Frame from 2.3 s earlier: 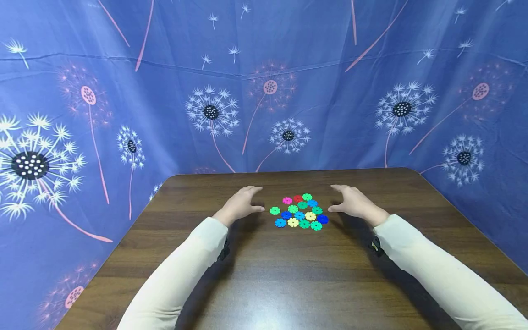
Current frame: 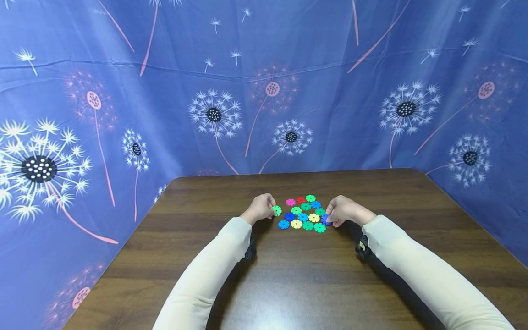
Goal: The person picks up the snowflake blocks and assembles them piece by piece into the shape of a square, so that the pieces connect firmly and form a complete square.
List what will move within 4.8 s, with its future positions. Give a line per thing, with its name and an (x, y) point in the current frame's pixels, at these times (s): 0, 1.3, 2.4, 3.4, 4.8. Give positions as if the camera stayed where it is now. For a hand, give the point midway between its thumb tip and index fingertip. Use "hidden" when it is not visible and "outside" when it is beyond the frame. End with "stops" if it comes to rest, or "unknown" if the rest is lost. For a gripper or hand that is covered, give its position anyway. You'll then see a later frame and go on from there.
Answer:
light green snowflake block: (276, 211) (285, 206) (287, 207) (286, 205) (283, 203)
dark blue snowflake block: (327, 220) (302, 205) (295, 208) (291, 208) (290, 207)
left hand: (279, 212) (289, 205) stops
right hand: (334, 221) (308, 204) (300, 207) (297, 205) (326, 207)

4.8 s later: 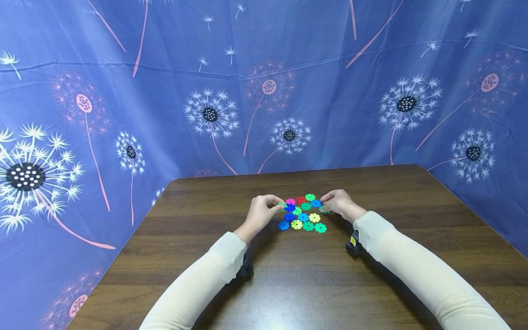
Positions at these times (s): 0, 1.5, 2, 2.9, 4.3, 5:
dark blue snowflake block: (290, 208) (287, 208) (288, 205) (289, 204) (292, 204) (286, 197)
green snowflake block: (324, 209) (307, 208) (299, 204) (296, 202) (299, 201) (295, 195)
left hand: (290, 206) (288, 207) (288, 204) (288, 202) (290, 203) (285, 196)
right hand: (326, 207) (314, 207) (305, 206) (302, 205) (304, 204) (308, 195)

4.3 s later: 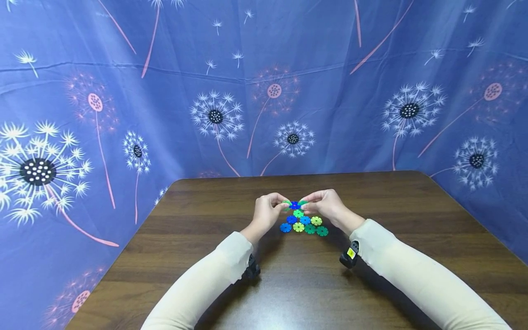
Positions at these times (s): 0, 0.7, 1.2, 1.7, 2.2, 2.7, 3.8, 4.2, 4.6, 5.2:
light blue snowflake block: hidden (318, 208) (318, 208) (318, 208) (317, 206) (319, 204) (308, 205) (306, 206) stops
right hand: (306, 206) (311, 198) (320, 199) (323, 203) (323, 207) (324, 205) (314, 204) (311, 204) stops

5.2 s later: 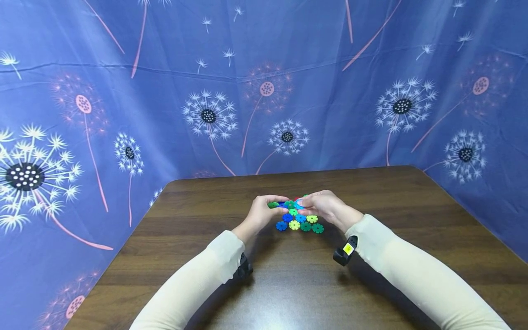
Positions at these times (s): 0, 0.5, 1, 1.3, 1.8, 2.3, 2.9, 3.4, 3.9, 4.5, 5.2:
yellow snowflake block: (312, 218) (312, 218) (312, 218) (312, 218) (312, 219) (311, 218) (312, 210) (308, 204) (306, 204) (303, 204) (300, 204)
right hand: (303, 204) (302, 204) (311, 197) (316, 195) (315, 213) (316, 218) (317, 212) (313, 205) (311, 205) (308, 206) (306, 206)

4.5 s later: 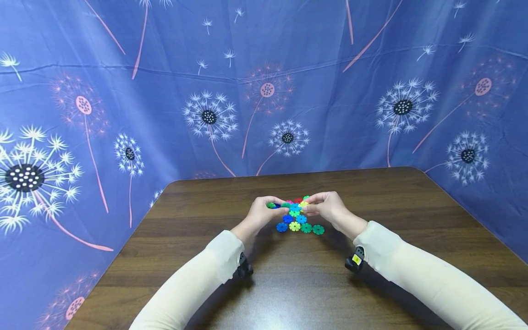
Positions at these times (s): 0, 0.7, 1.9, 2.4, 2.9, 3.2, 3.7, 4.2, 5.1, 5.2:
light green snowflake block: (271, 205) hidden (272, 230) (275, 232) (279, 232) stops
dark blue snowflake block: (278, 205) (276, 210) (277, 226) (278, 226) (280, 224) stops
green snowflake block: (286, 206) (284, 209) (281, 219) (280, 218) (280, 217) (280, 217) (282, 218) stops
light blue snowflake block: (295, 208) (293, 210) (286, 212) (284, 211) (281, 210) (280, 208) (282, 211) stops
yellow snowflake block: (304, 205) (301, 205) (288, 204) (284, 203) (281, 201) (278, 200) (281, 202) stops
teal green snowflake block: (318, 229) (318, 229) (318, 229) (318, 229) (317, 229) (318, 228) (304, 215) (295, 210) (290, 205) (290, 205)
right hand: (309, 207) (307, 207) (300, 207) (319, 225) (320, 232) (320, 228) (310, 214) (302, 208) (297, 205) (296, 205)

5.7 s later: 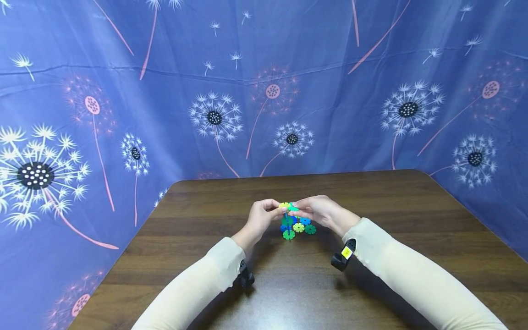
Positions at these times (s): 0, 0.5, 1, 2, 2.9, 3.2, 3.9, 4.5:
right hand: (298, 206) (312, 208) (317, 207) (314, 210) (314, 204) (312, 205) (308, 207) (307, 206)

